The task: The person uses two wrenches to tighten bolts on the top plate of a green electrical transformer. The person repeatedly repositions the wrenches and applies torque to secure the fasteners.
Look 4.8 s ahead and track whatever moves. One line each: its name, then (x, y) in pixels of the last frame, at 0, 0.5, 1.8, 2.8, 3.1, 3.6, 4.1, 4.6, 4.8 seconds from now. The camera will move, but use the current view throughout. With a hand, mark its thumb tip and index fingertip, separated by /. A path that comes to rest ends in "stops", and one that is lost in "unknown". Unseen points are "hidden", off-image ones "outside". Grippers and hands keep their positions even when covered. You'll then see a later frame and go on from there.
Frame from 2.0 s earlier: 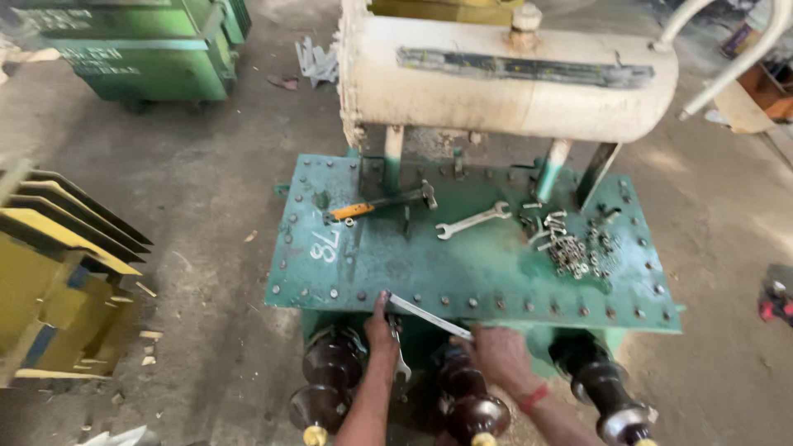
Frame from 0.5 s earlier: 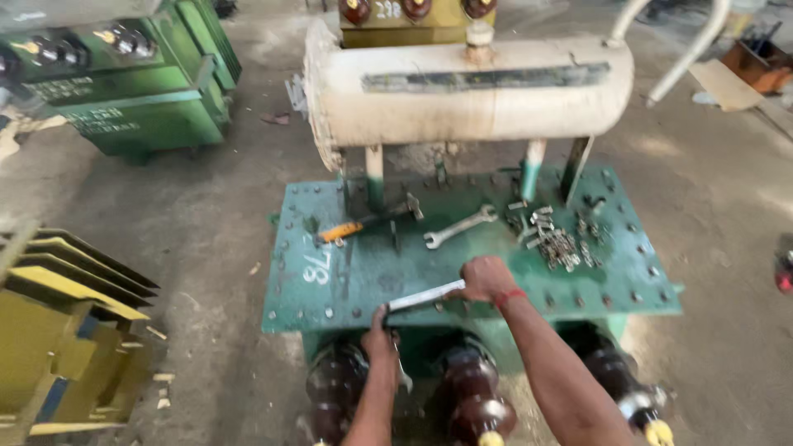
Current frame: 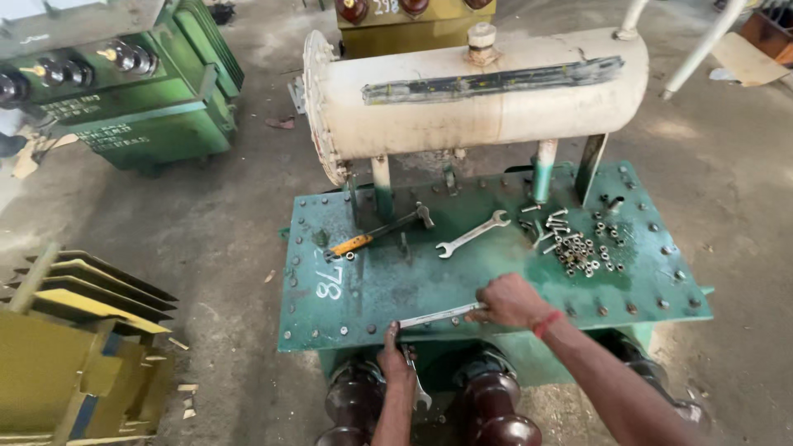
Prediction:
long silver ring wrench: (458, 311) (462, 308) (458, 323) (474, 286) (480, 350) (471, 288) (426, 384) (468, 282) (479, 356)
silver open-end wrench: (415, 378) (417, 383) (412, 378) (425, 373) (442, 372) (438, 370) (434, 379) (437, 373) (443, 373)
left hand: (393, 327)/(401, 331) (397, 322)/(399, 325) (394, 320)/(399, 323) (422, 349)/(426, 343) (429, 346)/(428, 335) (430, 347)/(431, 337) (439, 354)/(437, 342) (430, 346)/(431, 338) (430, 347)/(428, 336)
right hand: (467, 322)/(490, 310) (467, 319)/(493, 303) (456, 334)/(491, 322) (441, 303)/(460, 300) (455, 327)/(466, 331) (440, 305)/(454, 300) (432, 364)/(427, 373) (445, 302)/(460, 297) (445, 333)/(460, 344)

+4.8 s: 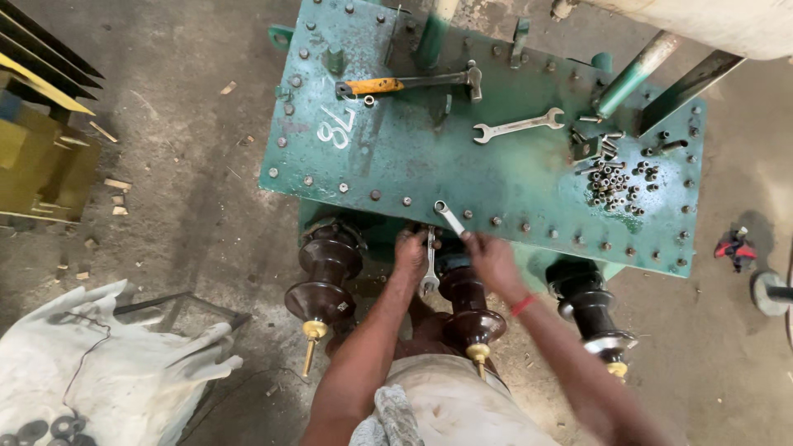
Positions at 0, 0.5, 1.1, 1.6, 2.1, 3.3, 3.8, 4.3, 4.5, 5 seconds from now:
long silver ring wrench: (483, 258) (478, 253) (490, 246) (462, 261) (441, 273) (488, 241) (499, 193) (486, 259) (492, 250) (503, 204)
silver open-end wrench: (431, 258) (439, 258) (432, 255) (427, 255) (435, 246) (433, 257) (430, 248) (414, 272) (411, 269) (415, 257)
left hand: (425, 229)/(426, 219) (427, 217)/(431, 223) (423, 212)/(427, 214) (415, 214)/(421, 217) (423, 219)/(424, 220) (424, 216)/(428, 220) (421, 209)/(423, 212) (425, 224)/(431, 230) (418, 232)/(423, 231) (419, 229)/(422, 221)
right hand: (458, 226)/(465, 239) (469, 232)/(470, 254) (471, 226)/(477, 242) (450, 240)/(447, 255) (443, 241)/(434, 258) (452, 221)/(469, 244) (462, 199)/(472, 202) (476, 220)/(470, 245) (475, 217)/(480, 240) (464, 204)/(471, 209)

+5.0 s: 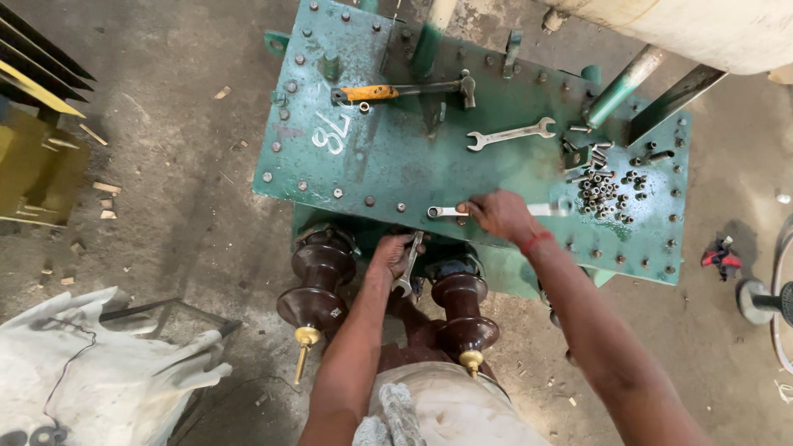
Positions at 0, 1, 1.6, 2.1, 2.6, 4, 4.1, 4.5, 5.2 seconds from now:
long silver ring wrench: (498, 211) (498, 204) (486, 273) (502, 214) (491, 234) (494, 238) (501, 200) (449, 278) (457, 276)
silver open-end wrench: (410, 261) (417, 260) (427, 274) (429, 261) (423, 265) (428, 261) (431, 268) stops
left hand: (415, 234)/(418, 226) (422, 221)/(425, 225) (430, 216)/(430, 224) stops
right hand: (460, 209)/(466, 214) (463, 202)/(471, 203) (468, 254)/(478, 252) (475, 219)/(495, 227) (484, 234)/(498, 249) (470, 233)/(481, 246) (475, 208)/(494, 207) (457, 268)/(456, 273) (462, 259)/(462, 265)

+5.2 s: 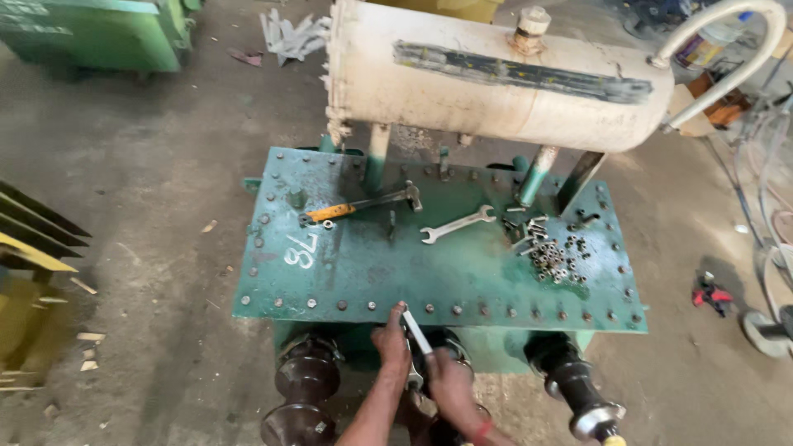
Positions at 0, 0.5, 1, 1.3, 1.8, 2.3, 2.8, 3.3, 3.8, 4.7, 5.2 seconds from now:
long silver ring wrench: (434, 364) (450, 278) (462, 292) (462, 294) (462, 297) (428, 358) (460, 298) (454, 283) (437, 349) (464, 297) (462, 292)
right hand: (434, 346)/(437, 352) (435, 295)/(452, 286) (440, 303)/(467, 304) (443, 303)/(460, 305) (443, 306)/(463, 306) (434, 370)/(440, 372) (439, 307)/(459, 311) (442, 292)/(462, 287) (437, 358)/(451, 362) (475, 309)/(497, 310) (476, 300)/(497, 285)

